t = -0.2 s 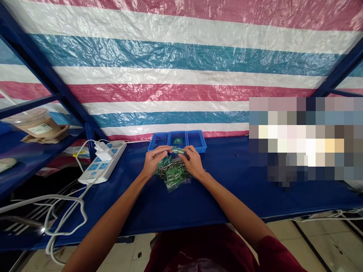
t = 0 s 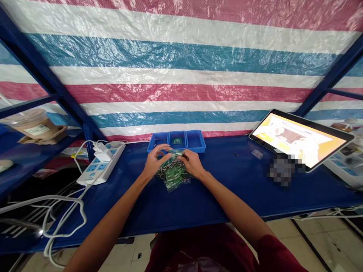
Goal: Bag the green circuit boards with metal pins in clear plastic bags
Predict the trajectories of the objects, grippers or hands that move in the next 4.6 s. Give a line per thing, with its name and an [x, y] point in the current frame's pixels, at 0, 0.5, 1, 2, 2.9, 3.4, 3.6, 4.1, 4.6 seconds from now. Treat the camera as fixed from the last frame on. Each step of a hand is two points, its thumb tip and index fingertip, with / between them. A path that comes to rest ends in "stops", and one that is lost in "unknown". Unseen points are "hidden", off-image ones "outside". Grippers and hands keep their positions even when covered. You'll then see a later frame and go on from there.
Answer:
small clear bag with green circuit board: [176, 153] [173, 153] [175, 154] [173, 155] [173, 153] [174, 156] [174, 154] [177, 166] [178, 141]
left hand: [171, 154]/[170, 148] [170, 152]/[168, 146] [173, 156]/[171, 152] [171, 154]/[169, 148] [173, 157]/[173, 149] [174, 157]/[172, 157] [170, 154]/[168, 144] [159, 145]/[161, 149] [172, 161]/[171, 161]
right hand: [178, 156]/[180, 160] [181, 156]/[175, 152] [180, 155]/[178, 157] [181, 158]/[174, 151] [182, 156]/[175, 149] [180, 154]/[178, 159] [182, 155]/[175, 150] [175, 169]/[178, 168] [184, 152]/[182, 152]

